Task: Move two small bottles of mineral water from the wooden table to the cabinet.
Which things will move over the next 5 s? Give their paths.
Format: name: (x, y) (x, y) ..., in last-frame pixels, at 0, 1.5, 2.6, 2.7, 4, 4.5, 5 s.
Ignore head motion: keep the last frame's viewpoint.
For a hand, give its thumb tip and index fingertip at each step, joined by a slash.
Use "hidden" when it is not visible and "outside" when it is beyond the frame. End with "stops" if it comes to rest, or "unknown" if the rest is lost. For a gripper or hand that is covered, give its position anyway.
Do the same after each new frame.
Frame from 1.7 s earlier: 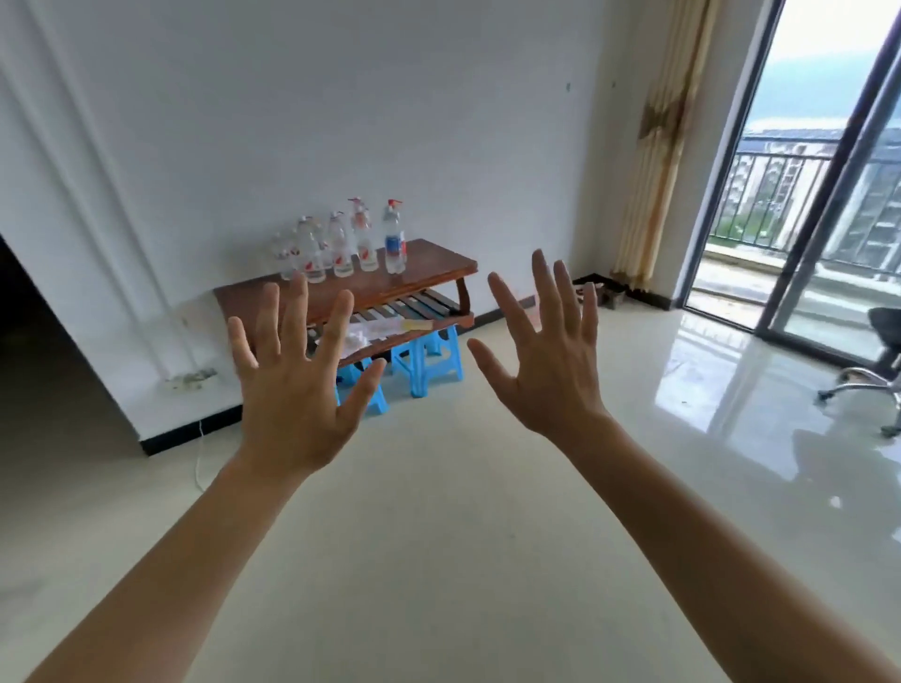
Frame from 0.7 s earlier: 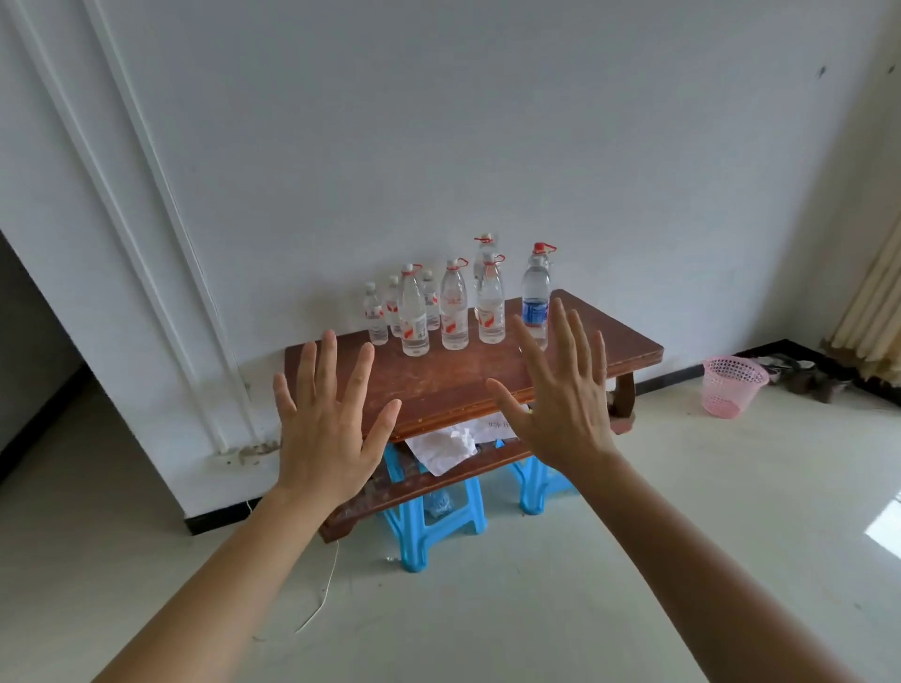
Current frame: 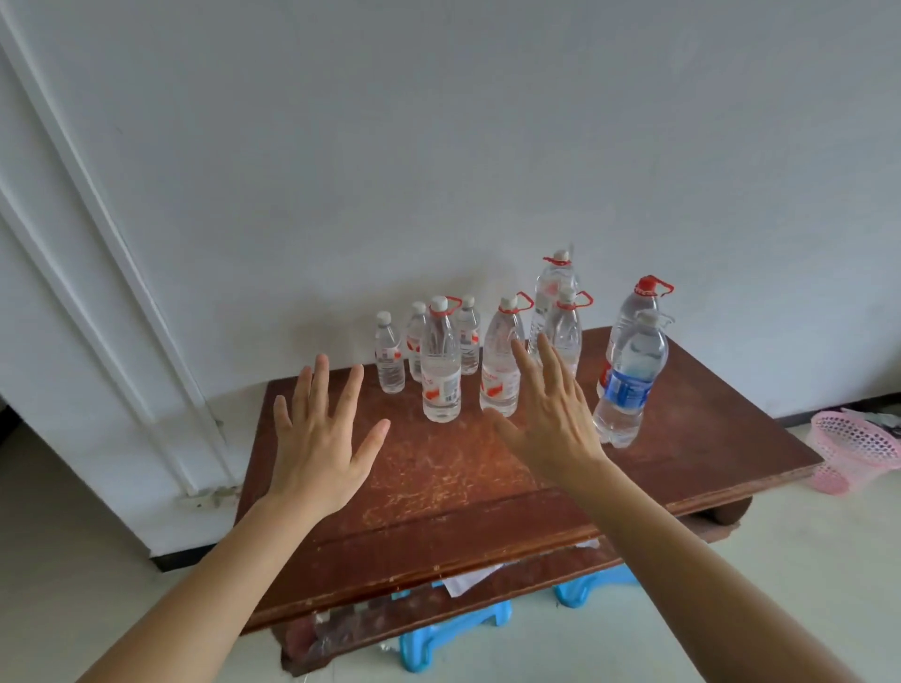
small water bottle with white cap: (389, 353) (379, 362) (324, 383) (324, 382) (95, 449) hidden hidden
small water bottle with white cap: (418, 342) (418, 342) (386, 369) (386, 390) (222, 313) hidden hidden
left hand: (383, 417)/(353, 367) (391, 350)/(366, 343) (335, 381)/(309, 360) (338, 380)/(310, 358) (143, 454)/(65, 414) unknown
right hand: (486, 403)/(521, 331) (432, 328)/(471, 293) (381, 350)/(378, 340) (377, 364)/(376, 350) (234, 332)/(235, 269) unknown

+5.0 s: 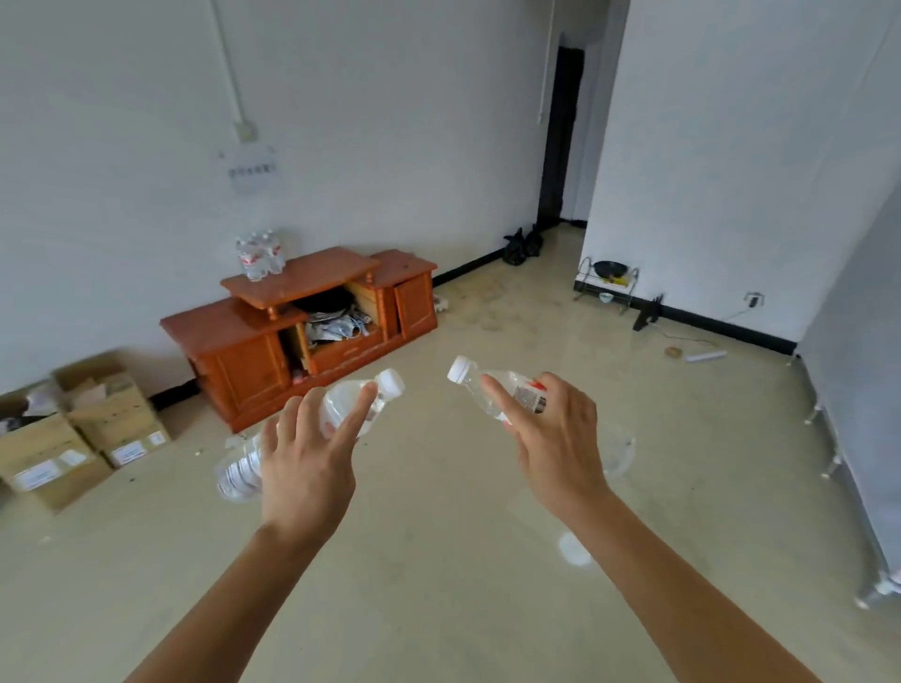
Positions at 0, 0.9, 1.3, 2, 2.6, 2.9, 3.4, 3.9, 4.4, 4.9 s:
small water bottle with white cap: (315, 431) (280, 265) (275, 235) (277, 215) (261, 238) (262, 250) (267, 256) (268, 257) (268, 257) hidden
small water bottle with white cap: (528, 406) (373, 251) (340, 232) (323, 217) (306, 240) (302, 253) (288, 262) (282, 260) (282, 260) hidden
left hand: (327, 443)/(357, 381) (292, 274)/(287, 241) (285, 237)/(270, 216) (285, 208)/(269, 201) (267, 230)/(257, 228) (268, 242)/(257, 240) (273, 246)/(261, 248) (253, 219)/(241, 222) (215, 200)/(198, 191) (263, 201)/(257, 184)
right hand: (522, 425)/(491, 375) (365, 250)/(357, 222) (334, 228)/(333, 208) (318, 208)/(321, 194) (293, 226)/(300, 219) (290, 237)/(296, 231) (283, 245)/(285, 240) (268, 213)/(268, 210) (220, 205)/(202, 194) (236, 207)/(211, 187)

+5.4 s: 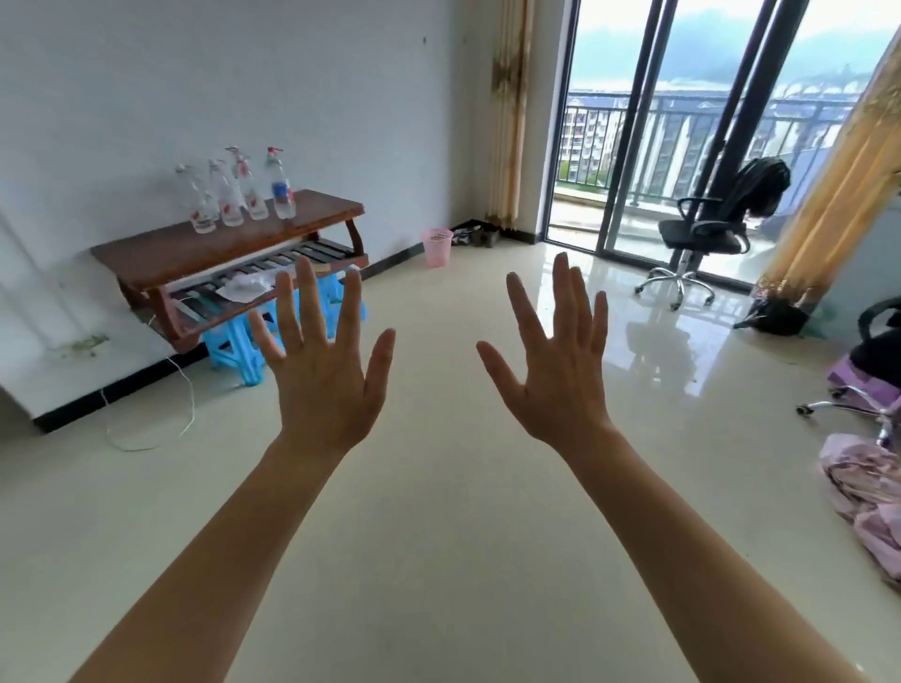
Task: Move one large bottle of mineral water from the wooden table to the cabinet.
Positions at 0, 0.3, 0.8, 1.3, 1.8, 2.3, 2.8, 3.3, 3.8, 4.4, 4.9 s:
large water bottle with red handle: (198, 200) (198, 200) (198, 200) (198, 200) (198, 200) (198, 200) (198, 200) (198, 200) (197, 197) (206, 205) (232, 227)
left hand: (386, 329)/(348, 271) (351, 262)/(310, 220) (253, 196)/(221, 167) (249, 165)/(223, 147) (221, 152)/(198, 139) (197, 143)/(177, 132) (209, 161)/(190, 151) (211, 184)/(183, 181) (211, 203)/(189, 202) (208, 216)/(194, 211) (221, 222)/(211, 219)
right hand: (487, 338)/(517, 271) (428, 249)/(442, 198) (314, 190)/(318, 151) (289, 169)/(292, 145) (251, 149)/(251, 126) (220, 141)/(221, 122) (225, 154)/(226, 136) (214, 163)/(217, 147) (182, 171)/(183, 168) (197, 174)/(199, 176) (242, 202)/(246, 210)

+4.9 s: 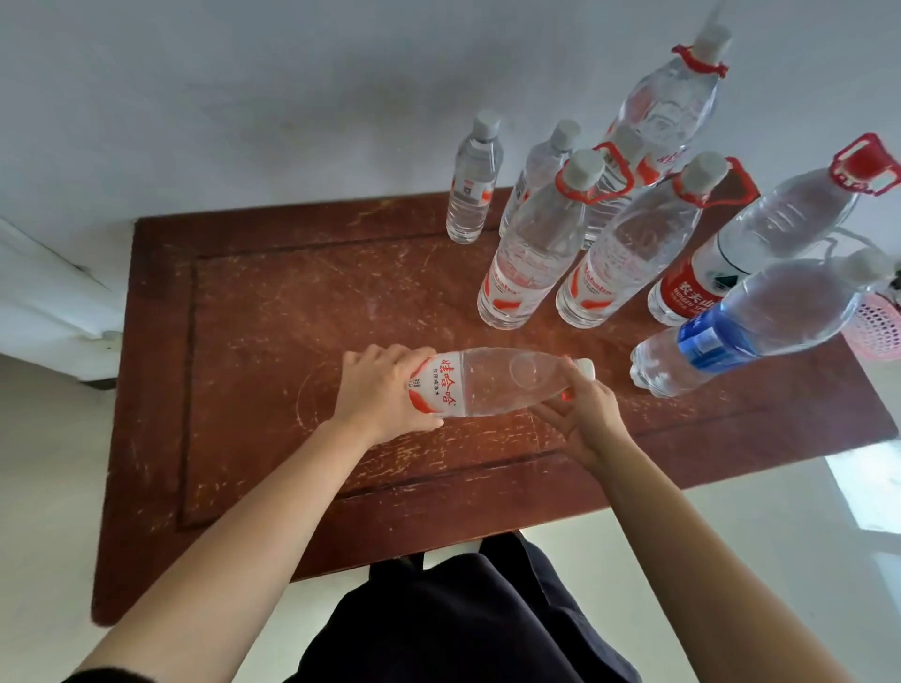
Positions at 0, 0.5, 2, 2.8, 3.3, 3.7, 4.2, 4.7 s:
large water bottle with red handle: (476, 383) (460, 398) hidden hidden hidden hidden hidden hidden
left hand: (446, 422)/(429, 351) (436, 447)/(426, 349) unknown
right hand: (556, 359)/(548, 370) (477, 436)/(478, 351) unknown

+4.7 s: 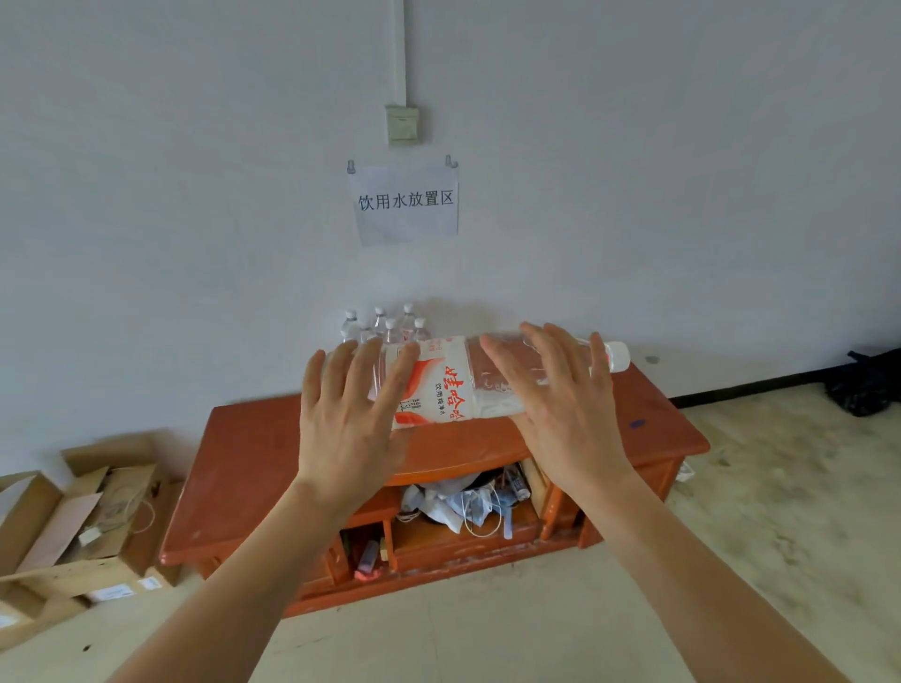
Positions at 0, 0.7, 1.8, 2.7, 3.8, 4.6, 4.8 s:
large water bottle with red handle: (467, 377) (493, 257) (473, 284) (457, 281) hidden hidden hidden
left hand: (402, 414)/(399, 340) (461, 292)/(456, 253) (437, 336)/(425, 313) (397, 262)/(381, 256) unknown
right hand: (530, 408)/(496, 335) (514, 289)/(505, 245) (466, 281)/(480, 285) (448, 250)/(463, 231) outside unknown

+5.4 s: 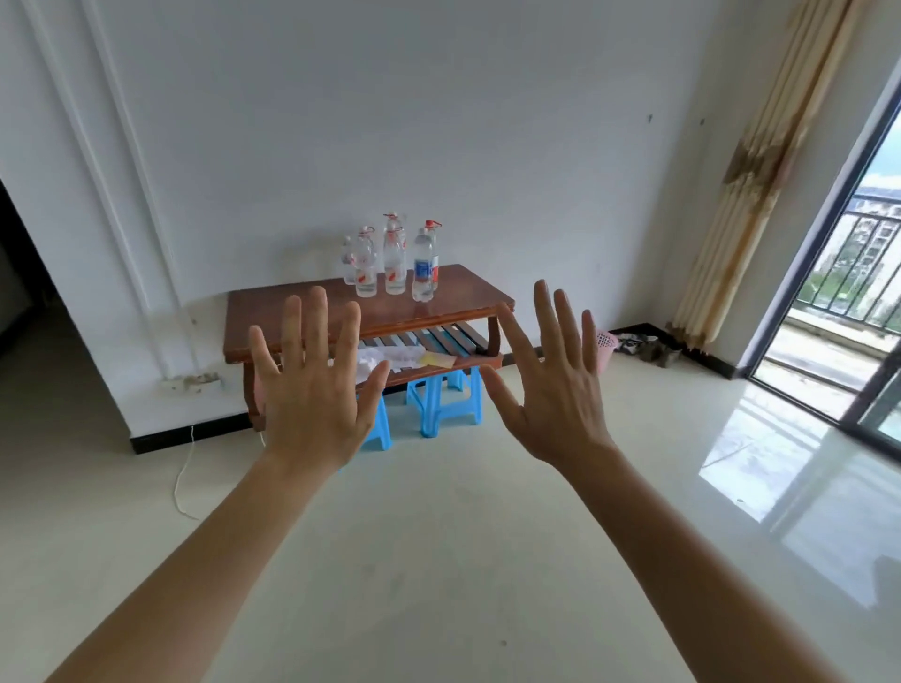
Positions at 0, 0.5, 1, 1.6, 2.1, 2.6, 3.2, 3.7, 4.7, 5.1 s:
large water bottle with red handle: (365, 263) (365, 263) (365, 263) (365, 263) (365, 263) (367, 260) (349, 287) (346, 302) (339, 282) (305, 210)
left hand: (377, 362)/(345, 306) (440, 274)/(422, 243) (408, 245)/(390, 233) (366, 241)/(354, 236) (357, 247)/(341, 241) (376, 269)/(363, 263) (339, 284)/(336, 280) (336, 301)/(328, 289) (320, 278)/(314, 264) (297, 218)/(282, 194)
right hand: (488, 361)/(508, 298) (495, 281)/(511, 241) (449, 235)/(456, 209) (402, 233)/(409, 214) (367, 220)/(367, 209) (363, 230)/(364, 227) (368, 258)/(370, 260) (360, 280)/(362, 272) (345, 281)/(342, 262) (324, 208)/(311, 186)

